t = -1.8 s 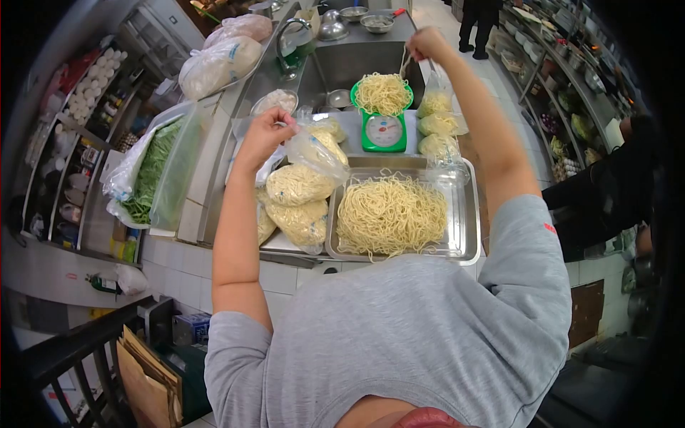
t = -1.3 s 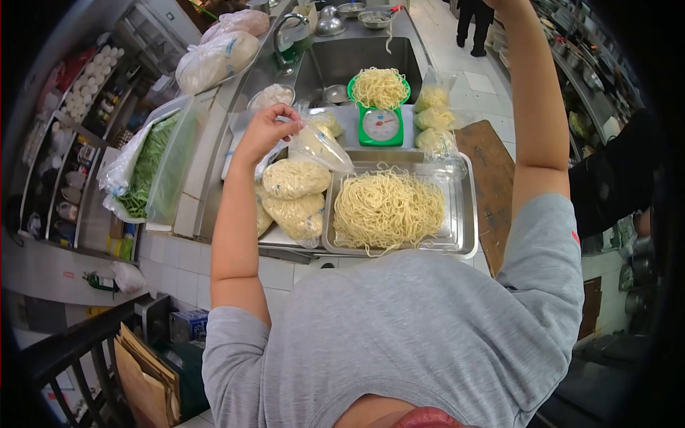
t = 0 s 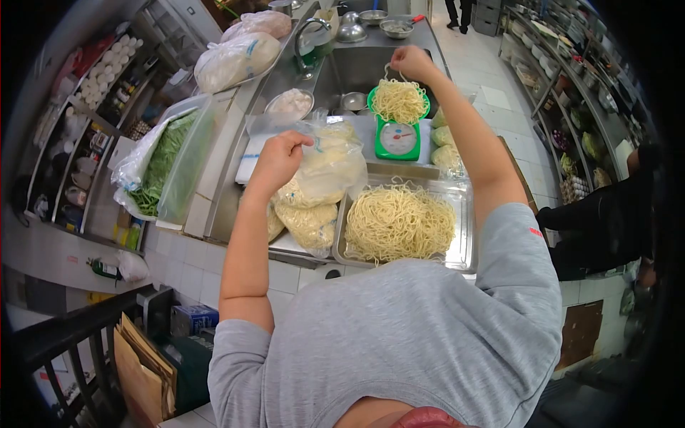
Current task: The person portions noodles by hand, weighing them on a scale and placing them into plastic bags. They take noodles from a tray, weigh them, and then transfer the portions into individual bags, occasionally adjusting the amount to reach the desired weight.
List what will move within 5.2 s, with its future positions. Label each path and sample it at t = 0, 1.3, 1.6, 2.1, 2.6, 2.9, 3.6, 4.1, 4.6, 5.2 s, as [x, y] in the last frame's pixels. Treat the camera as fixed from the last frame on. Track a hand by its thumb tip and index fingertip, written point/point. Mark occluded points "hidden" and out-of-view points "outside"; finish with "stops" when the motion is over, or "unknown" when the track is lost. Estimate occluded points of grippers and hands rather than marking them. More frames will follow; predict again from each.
clear plastic portion bag: [334, 168] [406, 151] [393, 109] [383, 101] [384, 70] [373, 60] [327, 70] [369, 62] [369, 68] [367, 76]
portion of yellow noodles: [399, 101] [399, 101] [399, 101] [399, 101] [399, 101] [399, 101] [397, 98] [404, 94] [390, 89] [375, 82]
long noodle strand: [389, 71] [429, 59] [429, 46] hidden hidden hidden hidden hidden hidden hidden
left hand: [296, 148]/[308, 143] [419, 106]/[410, 105] [396, 70]/[389, 71] [394, 63]/[375, 66] [389, 45]/[390, 38] [363, 45]/[364, 44] [349, 77]/[347, 61] [392, 86]/[398, 61] [383, 65]/[371, 46] [366, 51]/[361, 29]
right hand: [392, 65]/[393, 63] outside unknown

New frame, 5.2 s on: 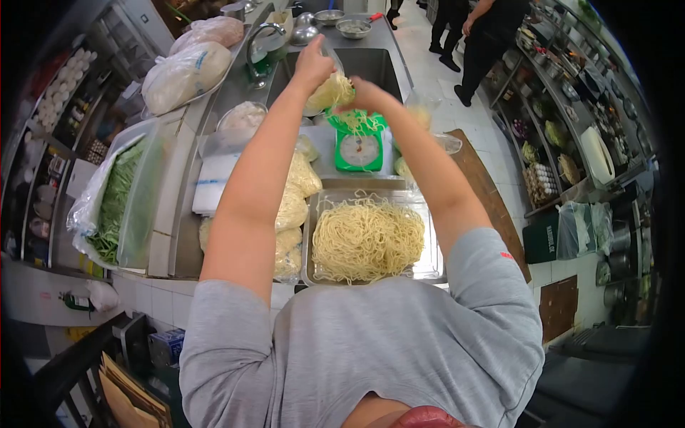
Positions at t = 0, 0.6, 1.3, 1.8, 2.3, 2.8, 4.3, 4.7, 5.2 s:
clear plastic portion bag: [326, 88] [328, 89] [314, 102] [285, 127] [310, 157] [310, 165] [290, 175] [316, 187] [368, 198]
portion of yellow noodles: [335, 94] [325, 91] [306, 113] [261, 140] [293, 177] [298, 188] [267, 207] [305, 227] [373, 250]
loose noodle strand: hidden hidden hidden hidden hidden hidden [364, 186] [368, 194] [404, 127]
left hand: [326, 60]/[320, 35] [331, 58]/[330, 40] [303, 51]/[307, 44] [275, 88]/[280, 71] [309, 124]/[318, 105] [286, 144]/[294, 119] [264, 169]/[269, 137] [298, 175]/[306, 142] [356, 180]/[368, 152]
right hand: [335, 113]/[349, 86] [339, 50]/[334, 54] [363, 105]/[371, 98] [351, 115]/[347, 113] [324, 106]/[326, 104] [326, 173]/[325, 151] [366, 177]/[371, 172] [371, 192]/[374, 192] [423, 89]/[415, 85]

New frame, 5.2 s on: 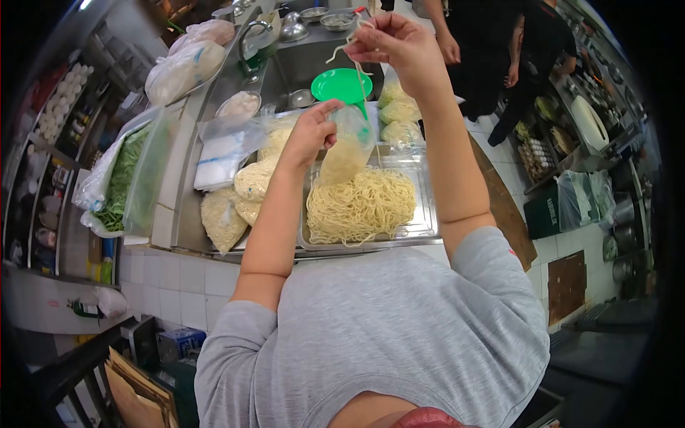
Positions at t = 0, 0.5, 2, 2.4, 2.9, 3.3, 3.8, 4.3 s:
clear plastic portion bag: [348, 146] [365, 152] [411, 153] [409, 157] [425, 158] [432, 172] [424, 168] [467, 193]
portion of yellow noodles: [344, 160] [364, 160] [404, 162] [406, 168] [417, 168] [422, 184] [420, 176] [465, 208]
left hand: [335, 129]/[344, 107] [349, 116]/[358, 92] [403, 118]/[416, 100] [405, 118]/[422, 102] [414, 132]/[432, 113] [424, 149]/[442, 129] [424, 143]/[440, 137] [385, 106]/[390, 101]
right hand: [363, 30]/[360, 32] [359, 122]/[371, 116] [439, 0]/outside [431, 138]/[423, 133] [444, 138]/[443, 131] [446, 152]/[447, 137] [434, 165]/[439, 141] [479, 159]/[482, 164]

